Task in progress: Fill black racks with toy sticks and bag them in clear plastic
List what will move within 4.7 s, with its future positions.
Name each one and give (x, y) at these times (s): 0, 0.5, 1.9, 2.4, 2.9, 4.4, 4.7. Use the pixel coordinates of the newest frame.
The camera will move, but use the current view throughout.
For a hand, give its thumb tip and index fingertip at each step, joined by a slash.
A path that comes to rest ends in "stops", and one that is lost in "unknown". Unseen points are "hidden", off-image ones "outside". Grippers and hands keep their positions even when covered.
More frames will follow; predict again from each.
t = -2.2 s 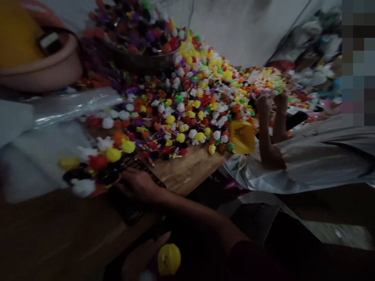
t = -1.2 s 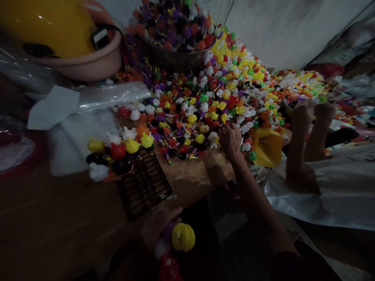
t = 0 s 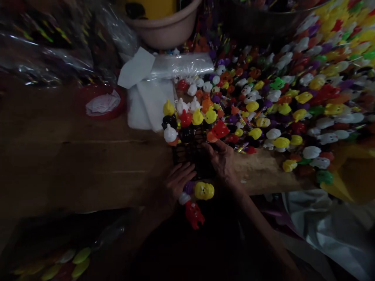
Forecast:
bunch of yellow and red toy sticks: (195, 201) (195, 200) (181, 147) (193, 152) (193, 149) hidden (219, 202)
red and orange toy stick: (219, 131) (210, 137) hidden hidden hidden hidden hidden
yellow-headed toy stick: (255, 133) (255, 133) (255, 133) (255, 133) (256, 113) (197, 136) (201, 138)
left hand: (192, 184)/(197, 174) (190, 182)/(197, 174) (187, 134)/(190, 119) (188, 146)/(194, 127) (190, 145)/(195, 125) unknown
right hand: (203, 144)/(202, 143) (200, 143)/(198, 145) (195, 134)/(188, 136) (243, 140)/(242, 145) (253, 137)/(250, 140) (190, 144)/(189, 148) (234, 153)/(227, 146)

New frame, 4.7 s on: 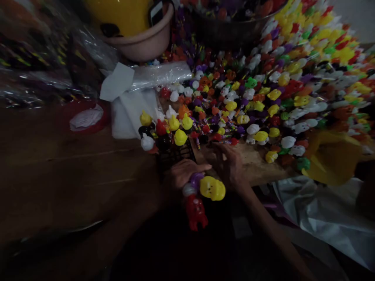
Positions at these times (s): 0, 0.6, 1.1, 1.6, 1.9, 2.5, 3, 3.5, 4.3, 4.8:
bunch of yellow and red toy sticks: (201, 197) (206, 183) (212, 194) (205, 187) (205, 184) (206, 179) (207, 185) (188, 192) (186, 196) (183, 208)
white and purple toy stick: hidden hidden hidden hidden hidden hidden (239, 118) (207, 142) (195, 148) hidden
left hand: (205, 184)/(210, 167) (210, 181)/(212, 170) (206, 177)/(212, 179) (204, 171)/(212, 172) (210, 180)/(211, 172) (207, 174)/(211, 170) (208, 177)/(212, 173) (188, 176)/(196, 170) (188, 179)/(196, 173) (187, 184)/(198, 179)
right hand: (215, 149)/(209, 144) (220, 111)/(215, 112) (206, 100)/(206, 103) (227, 139)/(222, 134) (209, 140)/(208, 137) (242, 109)/(244, 113) (234, 129)/(232, 136) (206, 153)/(203, 154) (207, 157)/(204, 152) (188, 138)/(182, 137)

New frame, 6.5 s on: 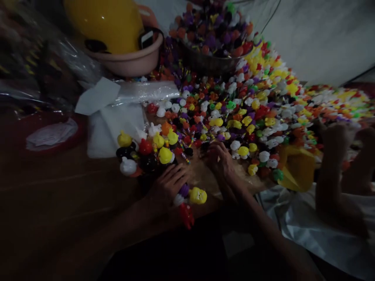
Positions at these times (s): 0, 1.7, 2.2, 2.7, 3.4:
bunch of yellow and red toy sticks: (189, 203) hidden (196, 215) (180, 216) (174, 225)
white skull toy stick: hidden (233, 74) (210, 174) (198, 139) (190, 156)
right hand: (212, 153)/(205, 150) (228, 84)/(227, 91) (202, 192)/(199, 189) (200, 154)/(199, 155) (187, 168)/(183, 165)

